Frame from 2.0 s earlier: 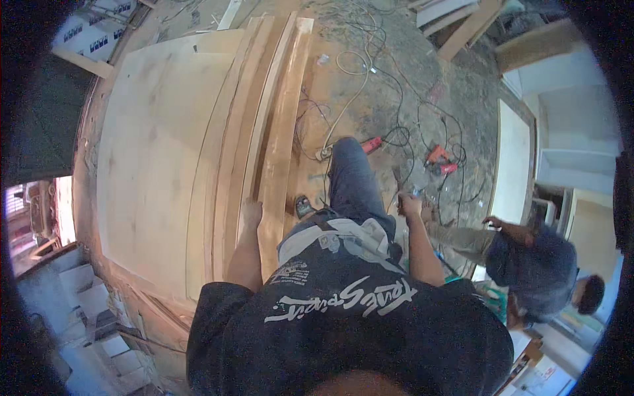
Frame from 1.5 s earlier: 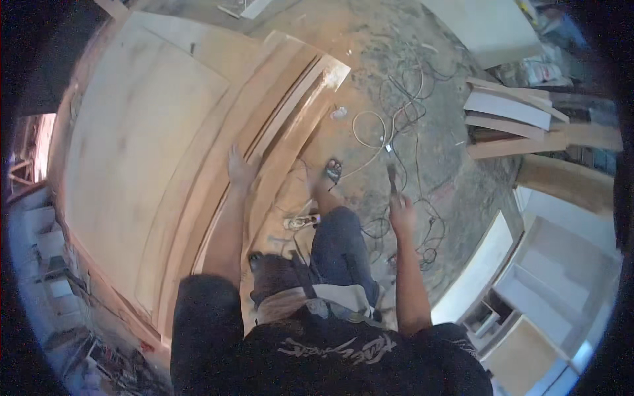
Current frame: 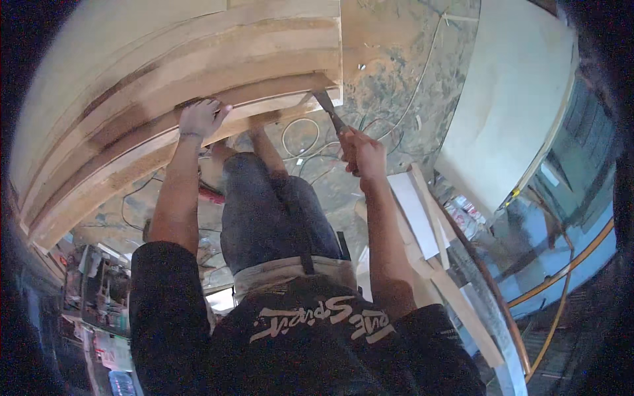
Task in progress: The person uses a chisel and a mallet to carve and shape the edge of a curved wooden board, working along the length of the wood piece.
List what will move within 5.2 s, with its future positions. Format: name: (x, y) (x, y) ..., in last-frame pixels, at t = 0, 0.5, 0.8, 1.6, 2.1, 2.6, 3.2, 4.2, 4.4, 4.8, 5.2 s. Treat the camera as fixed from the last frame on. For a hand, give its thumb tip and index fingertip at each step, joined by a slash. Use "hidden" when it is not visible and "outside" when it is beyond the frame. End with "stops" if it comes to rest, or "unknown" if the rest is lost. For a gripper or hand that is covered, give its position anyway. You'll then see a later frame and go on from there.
wood-handled chisel: (339, 124) (337, 110) (332, 114) (325, 75) (316, 116) (299, 70) (289, 112) (244, 104) (247, 83) (276, 106) (255, 128)
left hand: (229, 107)/(215, 105) (232, 107)/(217, 105) (235, 118)/(220, 102) (239, 118)/(229, 104) (240, 126)/(229, 106) (237, 120)/(226, 98) (237, 117)/(224, 94) (235, 124)/(226, 97) (233, 122)/(224, 97) (236, 117)/(226, 96) (233, 115)/(228, 93)
right hand: (348, 132)/(345, 130) (342, 106)/(339, 113) (329, 115)/(327, 119) (315, 65)/(310, 71) (306, 105)/(307, 108) (299, 58)/(286, 62) (286, 98)/(278, 102) (231, 105)/(239, 97) (242, 78)/(254, 74) (276, 113)/(276, 107) (257, 146)/(256, 136)

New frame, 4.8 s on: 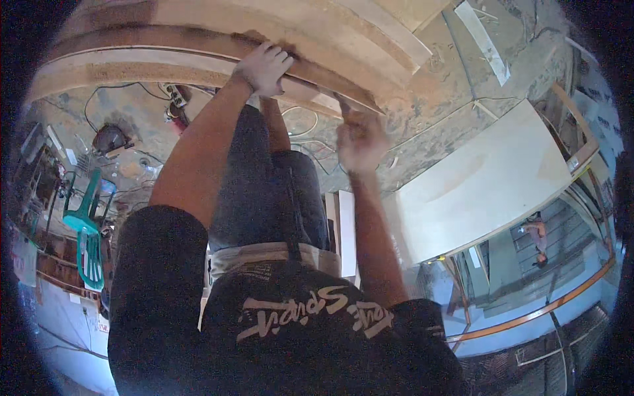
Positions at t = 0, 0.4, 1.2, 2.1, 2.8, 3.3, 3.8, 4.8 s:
wood-handled chisel: (349, 117) (320, 123) (305, 110) (335, 100) (189, 90) (228, 19) (247, 9) (117, 69)
left hand: (279, 83)/(286, 59) (278, 79)/(289, 57) (113, 25)/(81, 69) (101, 26)/(90, 38) (104, 19)/(82, 50) (115, 21)/(84, 50) (112, 21)/(83, 48) (108, 25)/(86, 50)
right hand: (344, 122)/(349, 118) (310, 138)/(317, 131) (304, 126)/(311, 120) (345, 99)/(352, 103) (184, 108)/(190, 85) outside/(253, 0) outside (115, 63)/(116, 58)

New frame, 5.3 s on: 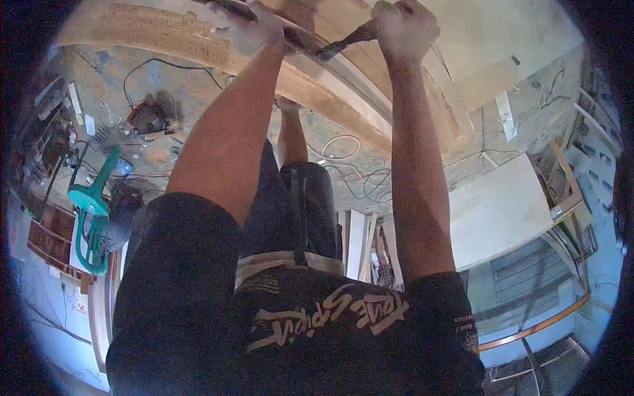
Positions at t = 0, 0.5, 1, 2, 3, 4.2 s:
wood-handled chisel: (359, 36) (362, 29) (360, 31) (277, 57) (273, 52) outside
left hand: (256, 3)/(231, 7) (254, 1)/(217, 14) (241, 11)/(204, 12) outside/(98, 21) unknown
right hand: (387, 8)/(390, 14) outside/(393, 4) outside/(397, 4) (283, 59)/(290, 68) (270, 53)/(280, 55) outside

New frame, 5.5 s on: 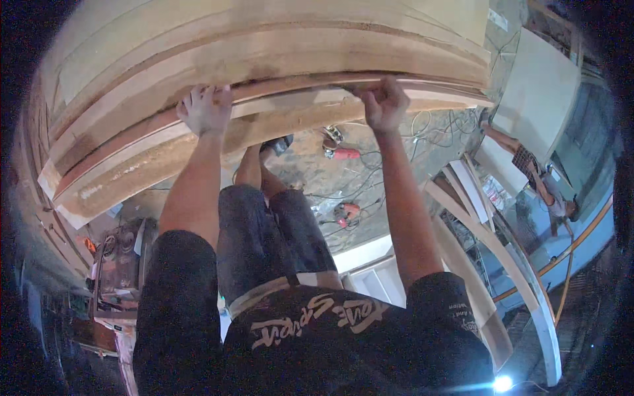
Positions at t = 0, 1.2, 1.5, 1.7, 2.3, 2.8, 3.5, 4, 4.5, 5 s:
wood-handled chisel: (365, 93) (346, 60) (346, 50) (366, 74) (307, 83) (298, 53) (253, 89) (252, 54) (244, 123) (229, 126)
left hand: (227, 89)/(211, 89) (223, 90)/(209, 82) (223, 90)/(213, 89) (223, 90)/(214, 94) (222, 91)/(215, 95) (222, 88)/(213, 86) (218, 88)/(211, 87) (219, 85)/(210, 86) (217, 90)/(214, 91) (139, 119)/(131, 117)
right hand: (364, 89)/(368, 88) (358, 35)/(363, 37) (353, 21)/(358, 23) (366, 66)/(369, 66) (298, 84)/(312, 83) (295, 26)/(307, 27) (243, 71)/(256, 68) (245, 15)/(253, 16) (245, 128)/(253, 128) (231, 131)/(240, 128)

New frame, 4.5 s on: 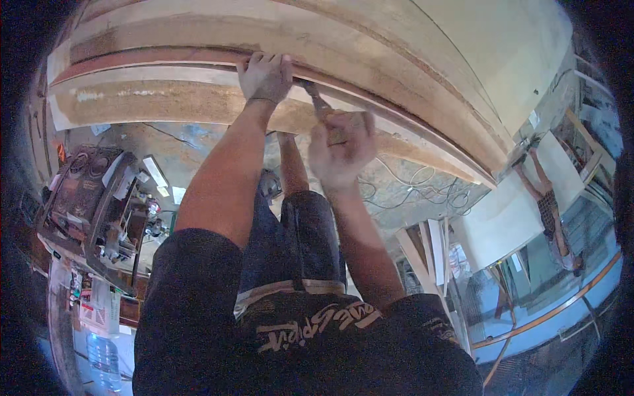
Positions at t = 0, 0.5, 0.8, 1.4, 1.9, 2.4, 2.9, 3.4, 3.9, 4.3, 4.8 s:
wood-handled chisel: (324, 111) (305, 104) (323, 85) (329, 54) (252, 93) (265, 100) (226, 38) (235, 34) (156, 48) (209, 20) (203, 52)
left hand: (286, 59)/(280, 58) (195, 40)/(186, 34) (178, 43)/(170, 30) (179, 46)/(174, 50) (180, 46)/(174, 56) (180, 47)/(175, 59) (179, 47)/(174, 48) (178, 44)/(173, 53) (178, 43)/(175, 51) (176, 52)/(174, 53) (174, 43)/(176, 48)
right hand: (323, 116)/(331, 120) (305, 111)/(314, 112) (328, 77)/(339, 87) (352, 30)/(360, 36) (243, 115)/(243, 110) (262, 125)/(272, 129) (223, 14)/(240, 12) (244, 8)/(258, 9) (153, 38)/(157, 37) outside (235, 30)/(241, 32)

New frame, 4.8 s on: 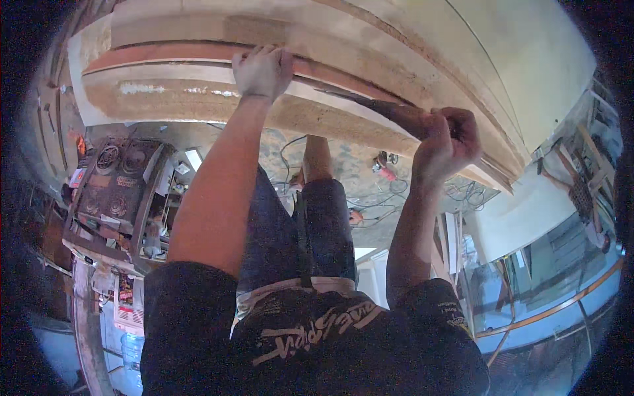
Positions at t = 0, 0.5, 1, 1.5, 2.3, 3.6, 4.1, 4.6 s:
wood-handled chisel: (391, 110) (407, 144) (395, 126) (383, 132) (370, 140) (368, 125) stops
left hand: (287, 51)/(282, 55) (285, 45)/(275, 50) (277, 38)/(267, 53) (283, 42)/(274, 57) (286, 46)/(276, 58) (293, 43)/(283, 56) (291, 43)/(282, 59) (290, 44)/(287, 61)
right hand: (435, 114)/(437, 117) (436, 166)/(443, 170) (420, 134)/(426, 144) (394, 141)/(398, 141) (376, 152)/(381, 151) (363, 121)/(364, 125) (360, 116)/(354, 123) (356, 112)/(359, 118)

